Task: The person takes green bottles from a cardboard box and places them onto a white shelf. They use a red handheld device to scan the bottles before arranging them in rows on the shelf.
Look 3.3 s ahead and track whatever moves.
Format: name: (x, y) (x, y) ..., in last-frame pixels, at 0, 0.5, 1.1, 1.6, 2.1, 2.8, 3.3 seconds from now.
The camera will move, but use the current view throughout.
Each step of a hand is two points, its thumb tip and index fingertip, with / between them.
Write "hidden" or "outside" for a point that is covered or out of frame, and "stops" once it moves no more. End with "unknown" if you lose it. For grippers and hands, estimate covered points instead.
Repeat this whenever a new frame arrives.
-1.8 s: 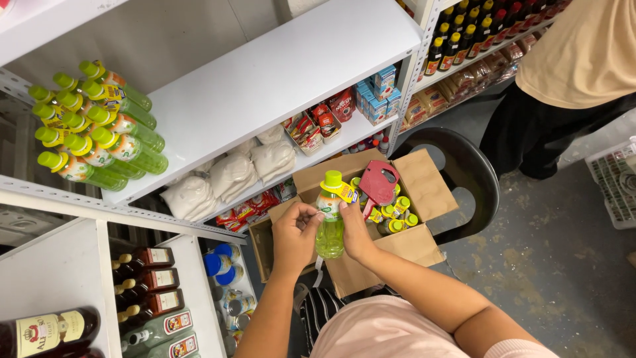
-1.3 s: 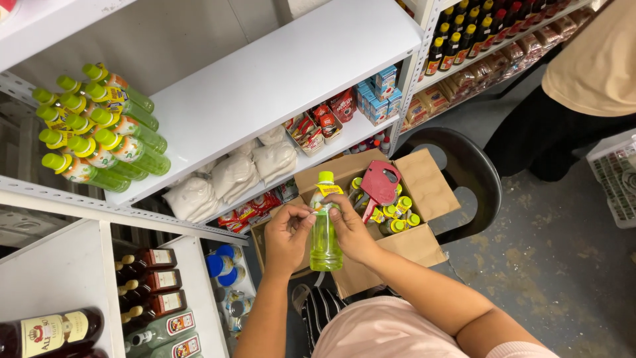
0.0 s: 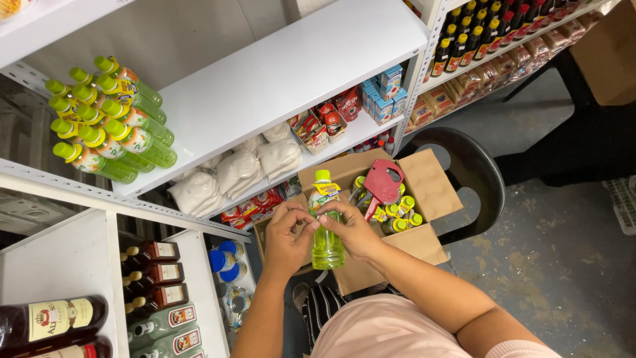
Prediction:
green drink bottle: (326, 221) (327, 216) (326, 219) (328, 219) (333, 223) (338, 225) (379, 234)
left hand: (317, 224)/(311, 220) (317, 220)/(310, 219) (318, 207)/(314, 206) (317, 208)/(305, 199) (322, 211)/(316, 203) (320, 202)/(323, 202) (353, 222)/(342, 214)
right hand: (322, 219)/(319, 217) (320, 221)/(323, 219) (322, 225)/(338, 189) (324, 229)/(343, 189) (332, 208)/(337, 192) (340, 212)/(345, 187) (379, 229)/(386, 210)

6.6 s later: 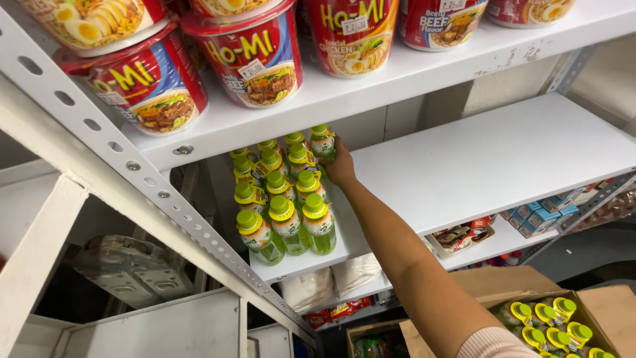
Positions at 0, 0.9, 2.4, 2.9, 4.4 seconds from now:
green drink bottle: hidden hidden (520, 330) (489, 340) (473, 336)
right hand: (317, 159)/(331, 135) outside (539, 263)/(519, 286) (507, 298)/(474, 307) (510, 314)/(456, 301)

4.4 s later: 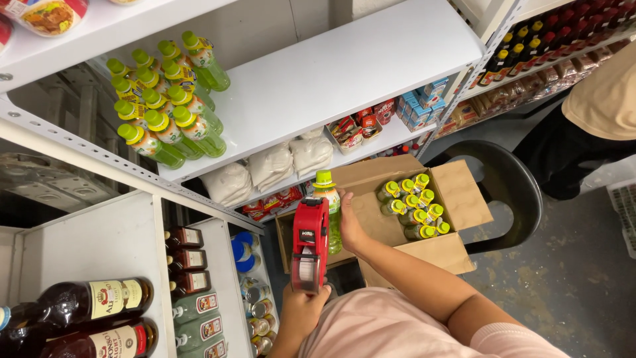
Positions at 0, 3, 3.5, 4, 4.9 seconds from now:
red handheld price labeler: (310, 244) hidden hidden (286, 264) (314, 275)
green drink bottle: (329, 211) (224, 93) (223, 90) (220, 84) (220, 84)
right hand: (351, 192)/(324, 189) (224, 105)/(232, 75) (232, 110)/(244, 77) (346, 197)/(355, 185) (389, 205)/(387, 194)

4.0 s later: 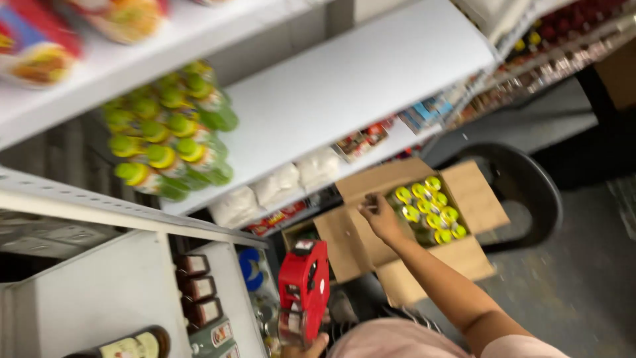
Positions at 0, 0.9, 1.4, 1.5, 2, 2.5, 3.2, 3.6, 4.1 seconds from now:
red handheld price labeler: (304, 290) (334, 296) (347, 299) (348, 299) (334, 300) (327, 288) (324, 272) (326, 275) (312, 286)
green drink bottle: hidden (389, 202) (386, 215) (386, 219) (379, 228) (351, 237) (338, 239) (341, 235) (343, 231)
right hand: (358, 210)/(365, 197) (396, 210)/(392, 198) (388, 206)/(386, 202) (396, 199)/(388, 199) (393, 198)/(374, 204) (355, 208)/(332, 222) (351, 211)/(323, 210) (356, 208)/(328, 206) (336, 213)/(329, 206)

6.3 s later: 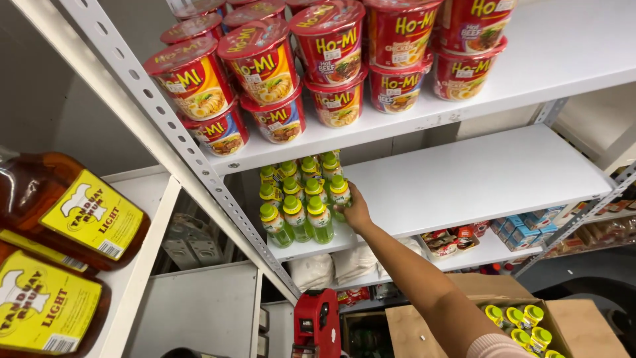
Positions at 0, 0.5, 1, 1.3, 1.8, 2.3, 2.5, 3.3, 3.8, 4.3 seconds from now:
red handheld price labeler: hidden hidden (369, 345) (420, 354) outside outside outside outside outside (425, 353)
green drink bottle: (340, 197) (340, 191) (334, 181) stops
green drink bottle: (514, 353) (514, 353) (514, 353) (514, 353) (514, 353) (500, 334) (502, 323) (478, 319) (445, 317) (429, 311)
right hand: (333, 208)/(343, 180) (334, 206)/(347, 174) (439, 259)/(434, 262) (500, 302)/(502, 300) (508, 342)/(513, 330) (509, 343)/(506, 328) (506, 325)/(507, 310) (501, 292)/(462, 306) (469, 291)/(433, 292) (450, 290)/(427, 290)

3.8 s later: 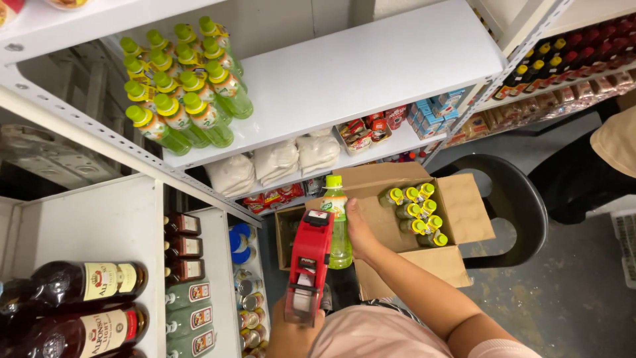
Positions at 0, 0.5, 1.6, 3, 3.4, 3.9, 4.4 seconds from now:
red handheld price labeler: (310, 265) (305, 254) (281, 264) hidden hidden hidden (287, 261)
green drink bottle: (337, 223) (324, 219) (326, 217) (242, 120) (245, 119) (238, 117) (232, 118)
left hand: (322, 310)/(318, 291) (321, 301)/(315, 288) (302, 319)/(301, 295) unknown
right hand: (355, 198)/(328, 202) (339, 199)/(323, 200) (328, 196)/(322, 191) (236, 128)/(248, 91) (247, 141)/(259, 120) (243, 138)/(253, 115) (346, 198)/(357, 180)

